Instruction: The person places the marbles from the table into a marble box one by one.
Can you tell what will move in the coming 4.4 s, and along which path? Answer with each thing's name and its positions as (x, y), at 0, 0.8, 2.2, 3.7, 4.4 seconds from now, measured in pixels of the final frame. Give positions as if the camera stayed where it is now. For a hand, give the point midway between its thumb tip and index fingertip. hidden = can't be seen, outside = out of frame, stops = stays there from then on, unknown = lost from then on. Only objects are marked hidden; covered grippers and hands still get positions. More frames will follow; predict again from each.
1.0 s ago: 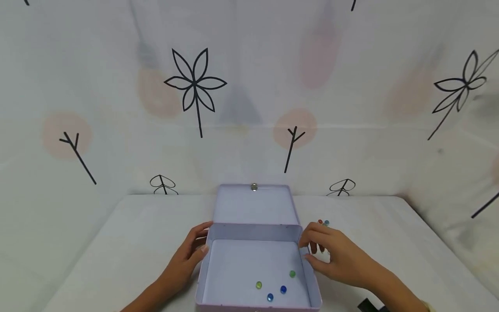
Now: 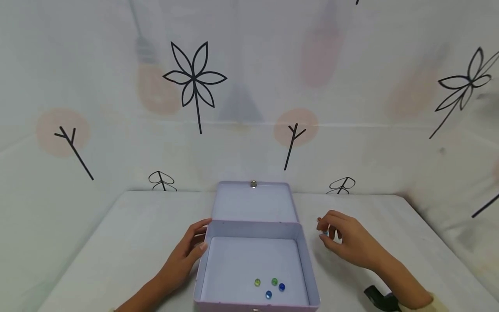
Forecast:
pale green glass marble: hidden hidden (323, 241) (316, 237) (305, 245)
right hand: (328, 237) (332, 238) (333, 247) (323, 241) (311, 249)

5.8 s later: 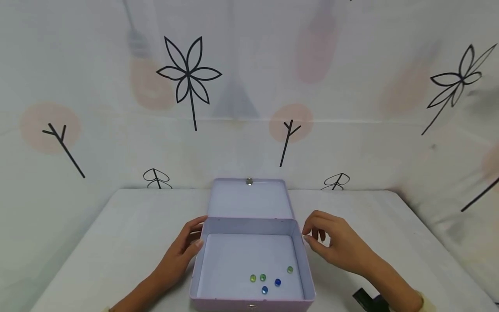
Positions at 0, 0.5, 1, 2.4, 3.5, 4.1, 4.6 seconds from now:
green glass marble: hidden hidden hidden (325, 227) (329, 227) (318, 227) (309, 233)
right hand: (313, 239) (323, 231) (329, 225) (331, 230) (334, 230) (324, 231) (313, 237)

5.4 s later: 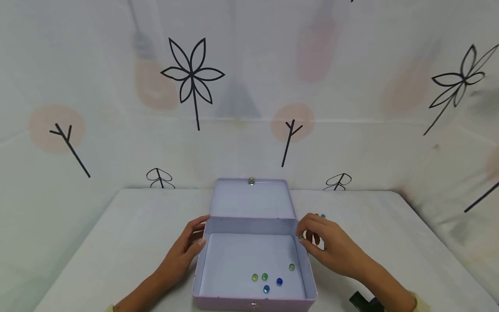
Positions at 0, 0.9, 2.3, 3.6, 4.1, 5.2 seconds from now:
green glass marble: (301, 238) (302, 283) stops
light blue glass marble: hidden hidden hidden hidden (330, 239) (317, 230)
right hand: (306, 241) (311, 237) (327, 227) (328, 235) (335, 240) (323, 234)

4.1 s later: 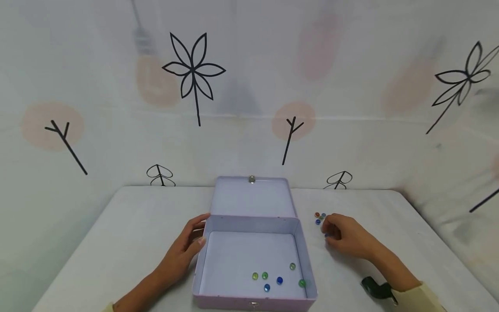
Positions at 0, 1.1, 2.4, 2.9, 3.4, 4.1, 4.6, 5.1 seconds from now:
light blue glass marble: (326, 235) (311, 224) (204, 261) stops
right hand: (333, 237) (321, 231) (303, 243) (308, 237) (319, 228) (329, 219) (327, 221) (326, 224)

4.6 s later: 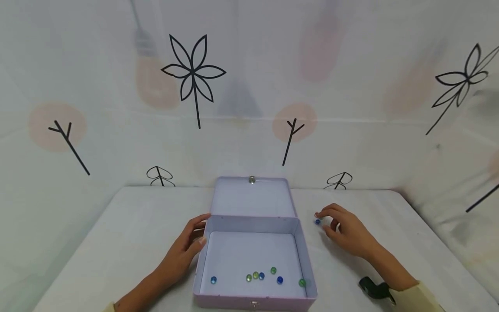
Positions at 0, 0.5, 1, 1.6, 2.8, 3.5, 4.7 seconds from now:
dark blue glass marble: (317, 222) (317, 222) (319, 225) (322, 230) (314, 231) (301, 238) (297, 258)
right hand: (329, 223) (327, 226) (327, 231) (328, 234) (320, 234) (307, 241) (318, 229)

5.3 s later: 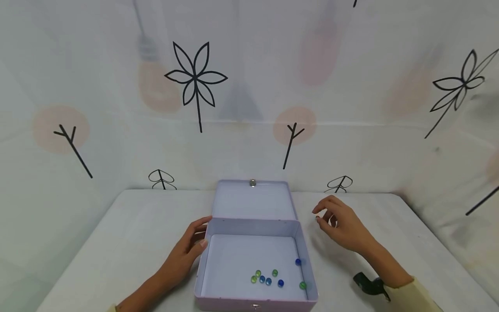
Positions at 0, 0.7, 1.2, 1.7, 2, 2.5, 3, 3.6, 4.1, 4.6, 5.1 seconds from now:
light blue glass marble: (324, 217) (324, 217) (324, 217) (324, 217) (324, 217) (325, 219) (326, 220) (329, 219) (318, 214) (307, 222) (297, 233)
right hand: (324, 218) (330, 212) (330, 215) (329, 220) (329, 221) (330, 223) (333, 223) (336, 220) (325, 219) (314, 225) (303, 238)

